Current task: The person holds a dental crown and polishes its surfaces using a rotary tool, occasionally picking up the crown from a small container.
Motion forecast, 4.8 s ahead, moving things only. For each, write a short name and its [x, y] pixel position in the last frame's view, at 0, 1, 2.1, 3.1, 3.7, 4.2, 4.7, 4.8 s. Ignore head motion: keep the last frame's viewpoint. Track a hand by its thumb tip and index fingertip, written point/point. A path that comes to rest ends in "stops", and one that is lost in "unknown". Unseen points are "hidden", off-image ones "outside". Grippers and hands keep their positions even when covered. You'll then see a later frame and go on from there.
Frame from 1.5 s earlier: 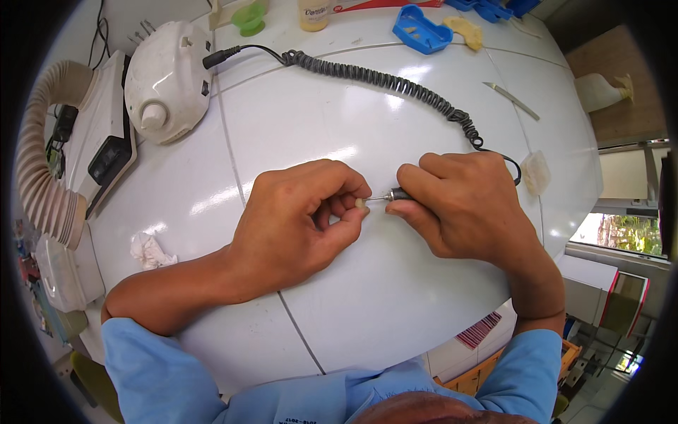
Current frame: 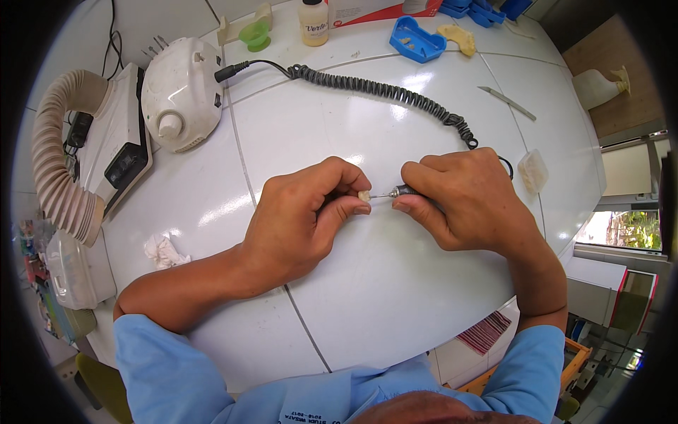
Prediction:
left hand: [351, 202]/[356, 189] [354, 202]/[358, 191] [356, 207]/[350, 195] [353, 209]/[349, 200] stops

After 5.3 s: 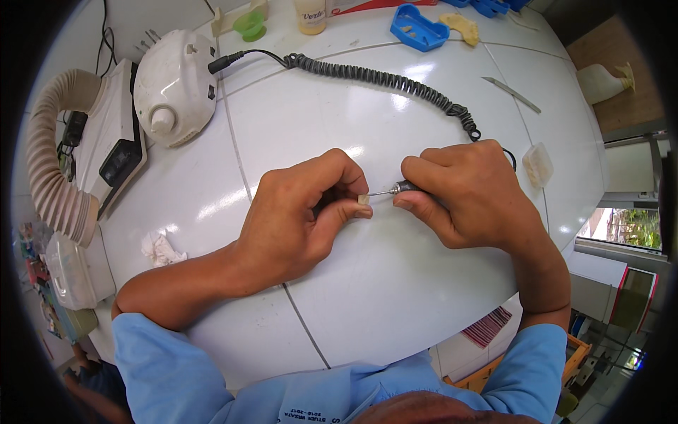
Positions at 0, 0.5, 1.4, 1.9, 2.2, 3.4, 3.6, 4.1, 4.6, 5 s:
small ivory dental crown: [363, 198] [363, 198] [364, 198] [364, 200] [363, 200] [363, 200] [363, 200] [361, 196] [387, 90] [398, 60]
left hand: [356, 205]/[350, 195] [354, 204]/[351, 193] [354, 204]/[351, 194] [356, 205]/[351, 195] [356, 205]/[351, 195] [355, 206]/[350, 195] [355, 206]/[350, 195] [355, 201]/[350, 188] [385, 96]/[378, 81] [389, 26]/[391, 19]
right hand: [397, 202]/[424, 189] [394, 205]/[423, 190] [394, 204]/[420, 190] [394, 204]/[421, 191] [396, 202]/[424, 190] [395, 201]/[424, 190] [395, 204]/[421, 191] [399, 199]/[424, 190] [395, 204]/[414, 196] [388, 198]/[411, 193]

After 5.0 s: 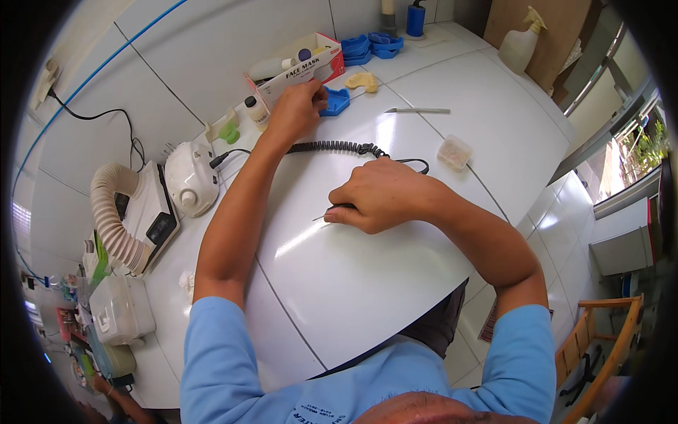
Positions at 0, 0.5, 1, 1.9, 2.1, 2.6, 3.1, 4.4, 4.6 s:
rotary dental handpiece with coiled cord: [341, 208] [335, 213] [321, 224] [368, 223] stops
small ivory dental crown: [317, 128] [323, 104] stops
small clear lidded container of crowns: [454, 153] [454, 153] [450, 156] [445, 170] [447, 176] [450, 171] [451, 177] [456, 172] [456, 172]
left hand: [320, 102]/[320, 96] [426, 146]/[435, 129] [434, 166]/[464, 153] [426, 180]/[457, 165] [431, 188]/[462, 169] [434, 186]/[463, 156] [431, 188]/[462, 176] [443, 199]/[464, 148] [445, 202]/[464, 147]
right hand: [331, 218]/[356, 213] [329, 222]/[345, 214] [322, 236]/[342, 224] [301, 256]/[319, 237] [303, 259]/[320, 240] stops

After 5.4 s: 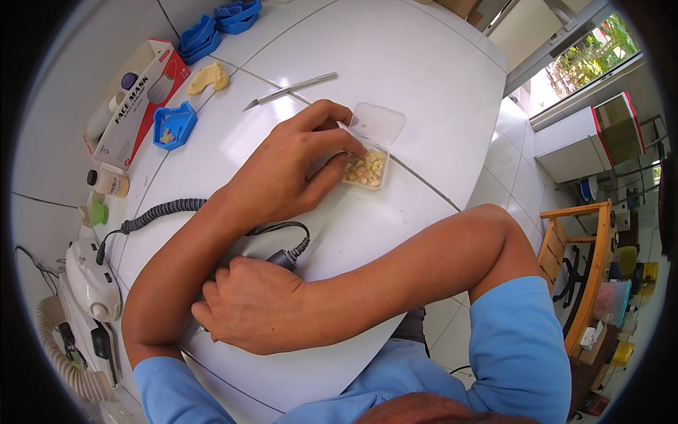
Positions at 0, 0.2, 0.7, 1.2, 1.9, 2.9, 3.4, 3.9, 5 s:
rotary dental handpiece with coiled cord: [278, 262] [277, 262] [276, 263] [274, 264] [277, 264] [277, 265] [273, 263] [267, 252] [254, 290]
small clear lidded container of crowns: [366, 167] [365, 166] [366, 166] [367, 167] [366, 174] [364, 181] [364, 168] [354, 161] [354, 161]
ivory multi-tooth dental bridge: hidden hidden hidden hidden hidden hidden hidden [347, 125] [221, 272]
left hand: [332, 164]/[352, 155] [330, 165]/[353, 154] [344, 163]/[351, 153] [341, 168]/[351, 155] [338, 171]/[338, 166] [338, 171]/[340, 163] [332, 158]/[330, 149] [334, 129]/[321, 129] [197, 262]/[190, 231]
right hand: [222, 334]/[229, 307] [221, 334]/[230, 308] [222, 329]/[231, 308] [229, 322]/[232, 308] [228, 323]/[230, 311] [229, 324]/[232, 311] [228, 323]/[233, 310] [223, 335]/[228, 306] [258, 318]/[266, 283]

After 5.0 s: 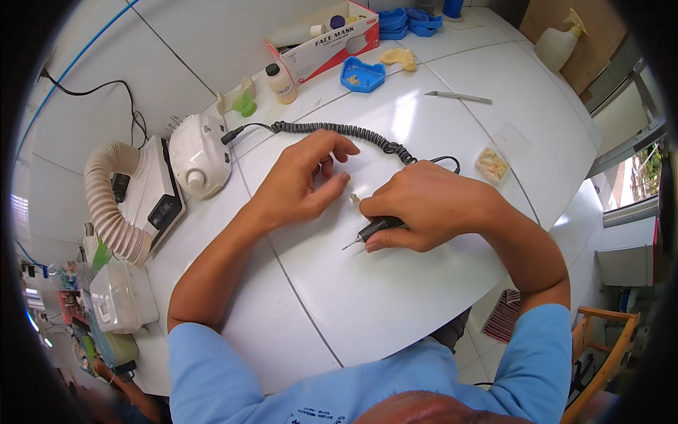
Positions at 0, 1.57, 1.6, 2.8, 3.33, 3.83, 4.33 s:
rotary dental handpiece with coiled cord: [381, 225] [390, 161] [390, 161] [383, 173] [382, 172] [381, 175] hidden
ivory multi-tooth dental bridge: [356, 200] [341, 166] [341, 166] [353, 185] stops
left hand: [341, 182]/[347, 156] [344, 179]/[342, 152] [344, 179]/[342, 153] [359, 199]/[351, 177] stops
right hand: [374, 248]/[390, 225] [377, 170]/[402, 168] [377, 170]/[402, 168] [372, 183]/[397, 177] stops

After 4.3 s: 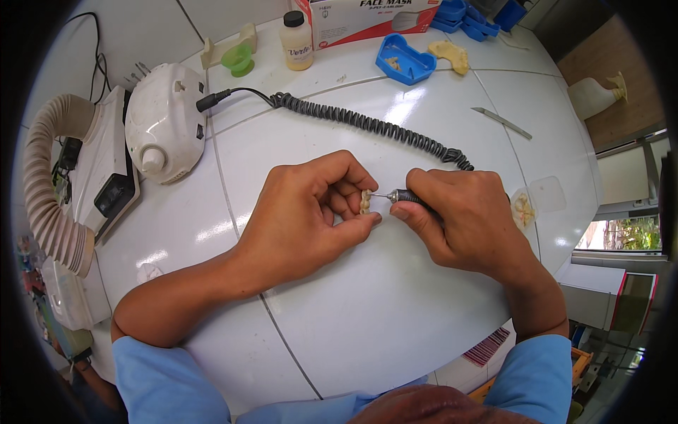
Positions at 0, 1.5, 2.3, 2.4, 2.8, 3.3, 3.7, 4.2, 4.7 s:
rotary dental handpiece with coiled cord: hidden [409, 201] [407, 195] [407, 198] [407, 202] [407, 201] [407, 199] [410, 193] [416, 187]

